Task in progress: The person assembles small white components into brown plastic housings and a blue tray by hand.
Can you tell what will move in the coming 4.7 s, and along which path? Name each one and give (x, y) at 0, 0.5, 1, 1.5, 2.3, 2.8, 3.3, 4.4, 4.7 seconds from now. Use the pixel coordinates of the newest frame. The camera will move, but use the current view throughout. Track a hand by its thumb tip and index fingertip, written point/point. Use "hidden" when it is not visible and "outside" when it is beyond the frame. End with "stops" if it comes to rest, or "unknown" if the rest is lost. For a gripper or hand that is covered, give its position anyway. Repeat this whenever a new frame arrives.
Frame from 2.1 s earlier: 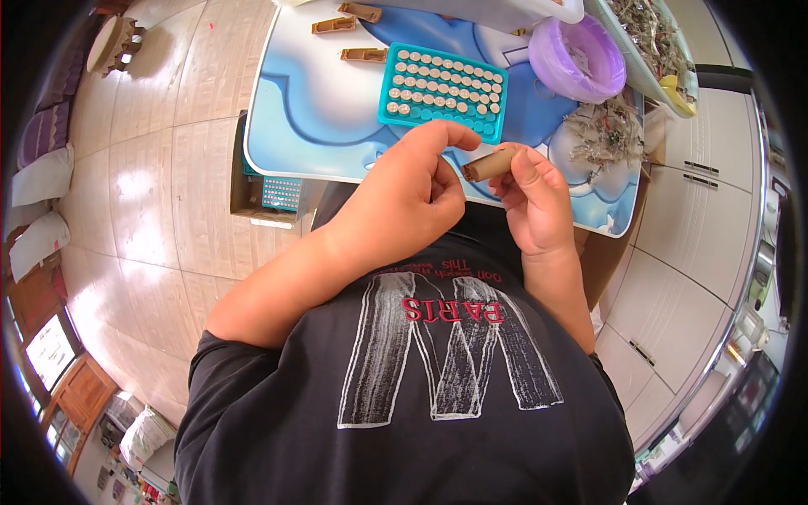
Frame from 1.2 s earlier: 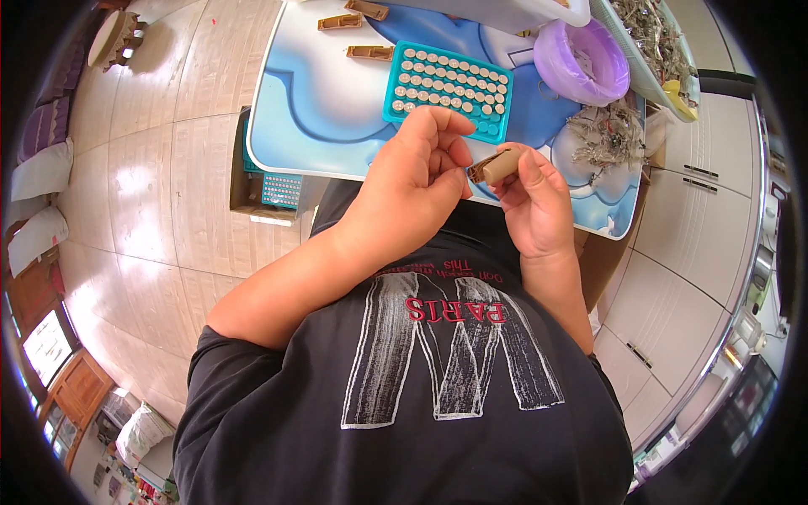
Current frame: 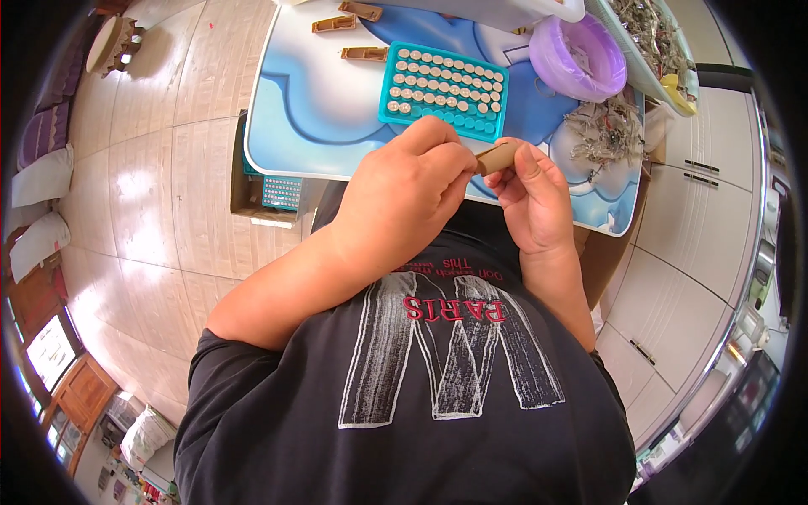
brown plastic housing with LED wire: (496, 159) (492, 160) (488, 162) (481, 167) (472, 190) (474, 193) (462, 185) (462, 175) (459, 174)
small clear plastic tab: hidden hidden hidden hidden hidden hidden (603, 50) (492, 171) (488, 173)
left hand: (463, 173)/(467, 164) (458, 173)/(454, 169) (451, 175)/(448, 169) (471, 184)/(466, 163) (470, 172)/(483, 180) (475, 183)/(490, 181) (459, 159)/(482, 164) (451, 145)/(482, 150) (446, 146)/(479, 152)
right hand: (525, 148)/(500, 144) (524, 148)/(498, 146) (518, 152)/(498, 147) (511, 161)/(500, 145) (567, 115)/(566, 98) (561, 41)/(553, 42) (603, 59)/(599, 44) (506, 175)/(500, 177) (499, 178)/(499, 173)

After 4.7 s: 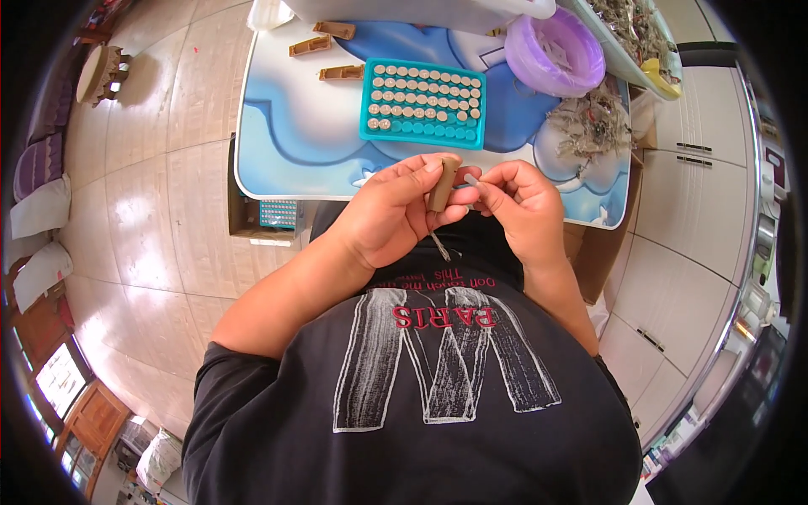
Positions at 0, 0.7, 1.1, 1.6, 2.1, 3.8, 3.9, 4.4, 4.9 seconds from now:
brown plastic housing with LED wire: (443, 184) (435, 183) (438, 181) (438, 181) (444, 187) (445, 197) (447, 197) stops
small clear plastic tab: (472, 181) (564, 78) (576, 53) (477, 170) (481, 186) (465, 186) stops
left hand: (428, 158)/(461, 161) (422, 156)/(457, 156) (423, 156)/(458, 156) (422, 154)/(459, 155) (437, 161)/(462, 168) (437, 167)/(472, 174) (440, 167)/(475, 173) (443, 169)/(473, 179) (445, 171)/(475, 180)
right hand: (483, 184)/(483, 179) (579, 82)/(575, 68) (592, 58)/(596, 49) (491, 170)/(492, 157) (482, 185)/(488, 176) (472, 190)/(482, 188) stops

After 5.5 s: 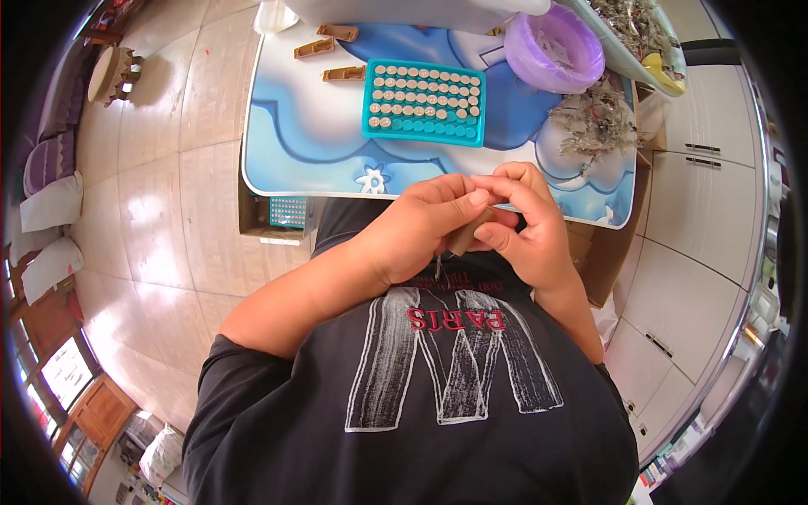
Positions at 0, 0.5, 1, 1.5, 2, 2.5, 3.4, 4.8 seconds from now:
brown plastic housing with LED wire: (468, 232) (595, 230) hidden hidden hidden hidden hidden hidden
brown plastic housing: (343, 73) (343, 73) (343, 73) (343, 73) (350, 75) (307, 123) hidden hidden
LED wire bundle with circuit board: hidden hidden hidden hidden hidden (585, 142) (612, 151) (567, 186)
left hand: (485, 189)/(498, 204) (491, 149)/(488, 130) (588, 46)/(586, 43) (581, 26)/(577, 16) (351, 65)/(353, 55) (307, 109)/(322, 87) (521, 176)/(516, 170) (550, 167)/(546, 162)
right hand: (477, 232)/(482, 187) (599, 245)/(607, 213) (607, 258)/(614, 250) (608, 240)/(610, 242) (631, 209)/(631, 220) (600, 146)/(601, 132) (645, 153)/(638, 138) (617, 184)/(605, 148)

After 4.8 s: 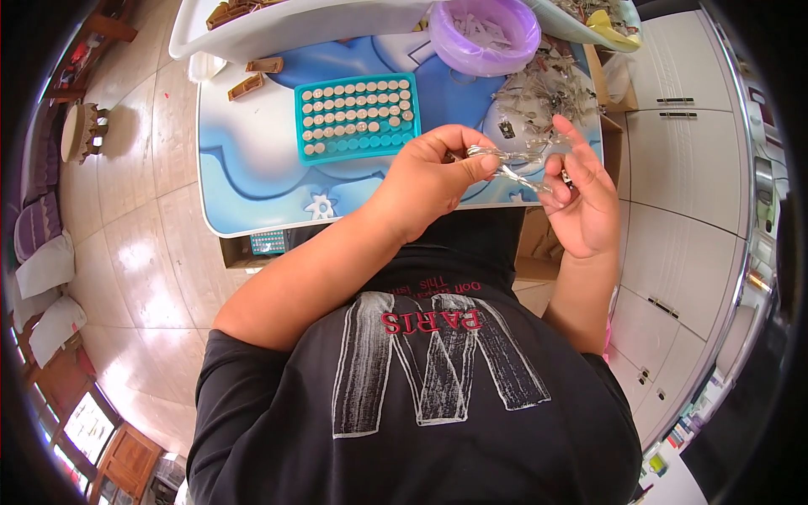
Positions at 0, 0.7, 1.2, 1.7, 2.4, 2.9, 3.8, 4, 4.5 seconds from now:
LED wire bundle with circuit board: (518, 173) (527, 168) (527, 165) (516, 175) (517, 168) (521, 150) (490, 166) (495, 166) (476, 188)
left hand: (493, 159)/(490, 153) (501, 159)/(496, 162) (499, 160)/(490, 154) (496, 169)/(504, 156) (502, 138)/(493, 142) (498, 129)/(499, 138) (486, 135)/(467, 116) (480, 150)/(464, 122) (449, 192)/(470, 178)
right hand: (573, 161)/(557, 123) (545, 147)/(548, 115) (544, 148)/(540, 123) (544, 141)/(533, 135) (549, 148)/(546, 121) (543, 139)/(534, 130) (500, 172)/(513, 155) (499, 169)/(509, 154) (496, 182)/(489, 162)

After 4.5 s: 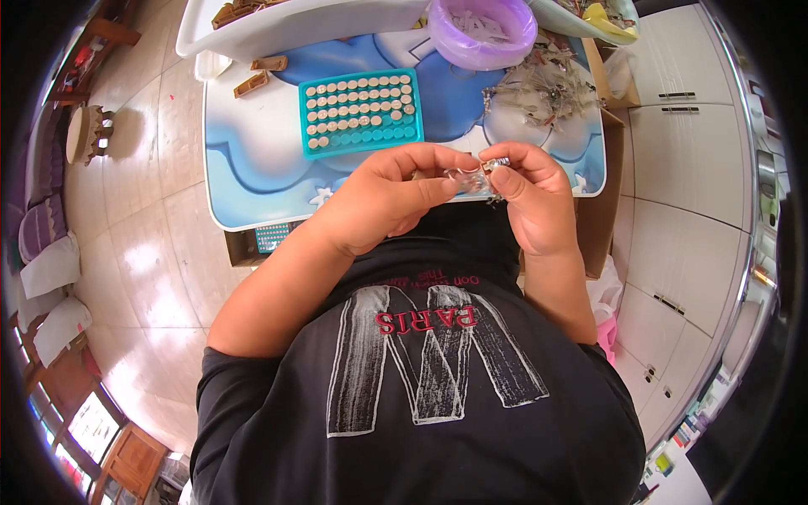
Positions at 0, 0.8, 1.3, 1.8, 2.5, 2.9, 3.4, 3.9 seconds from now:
LED wire bundle with circuit board: (477, 177) (398, 253) (404, 203) (402, 192) (408, 188) (405, 196) (408, 204) (412, 204)
left hand: (450, 180)/(471, 167) (397, 221)/(407, 220) (391, 203)/(399, 205) (394, 205)/(396, 194) (399, 194)/(409, 197) (390, 184)/(397, 201) (396, 191)/(402, 212) (399, 183)/(413, 192)
right hand: (497, 171)/(489, 152) (415, 219)/(399, 199) (413, 196)/(415, 185) (412, 191)/(417, 183) (423, 189)/(422, 177) (426, 207)/(414, 198) (429, 219)/(417, 215) (426, 207)/(432, 196)

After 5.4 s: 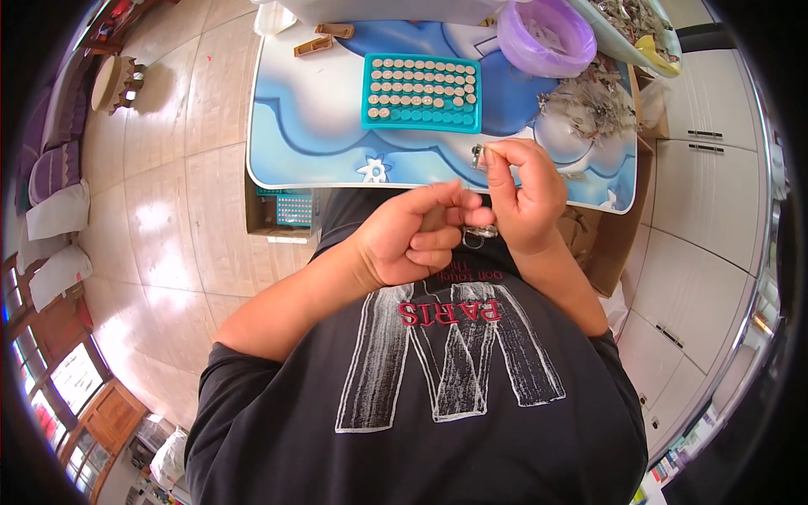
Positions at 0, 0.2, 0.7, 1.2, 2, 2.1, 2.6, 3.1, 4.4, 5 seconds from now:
brown plastic housing: hidden (393, 192) (427, 187) (433, 189) (414, 156) (412, 155) (411, 158) (400, 164) (385, 155) (383, 156)
LED wire bundle with circuit board: (480, 230) (483, 218) (435, 235) (445, 235) (435, 197) (419, 206) (418, 206) (419, 215) (401, 202) (400, 201)
button cell battery: (384, 112) (384, 112) (384, 112) (384, 112) (384, 112) (384, 112) (384, 112) (384, 112) (384, 111) (379, 137)
left hand: (444, 174)/(473, 196) (390, 137)/(433, 151) (398, 129)/(441, 146) (419, 144)/(449, 147) (407, 134)/(416, 119) (399, 131)/(414, 116) (396, 133)/(412, 118) (384, 140)/(403, 133) (372, 136)/(392, 131) (370, 136)/(387, 132)
right hand: (491, 151)/(496, 148) (508, 151)/(511, 148) (440, 165)/(450, 162) (443, 167)/(449, 162) (421, 196)/(437, 184) (426, 192)/(435, 181) (426, 191)/(423, 176) (415, 192)/(409, 172) (402, 117)/(400, 107) (392, 142)/(398, 133)

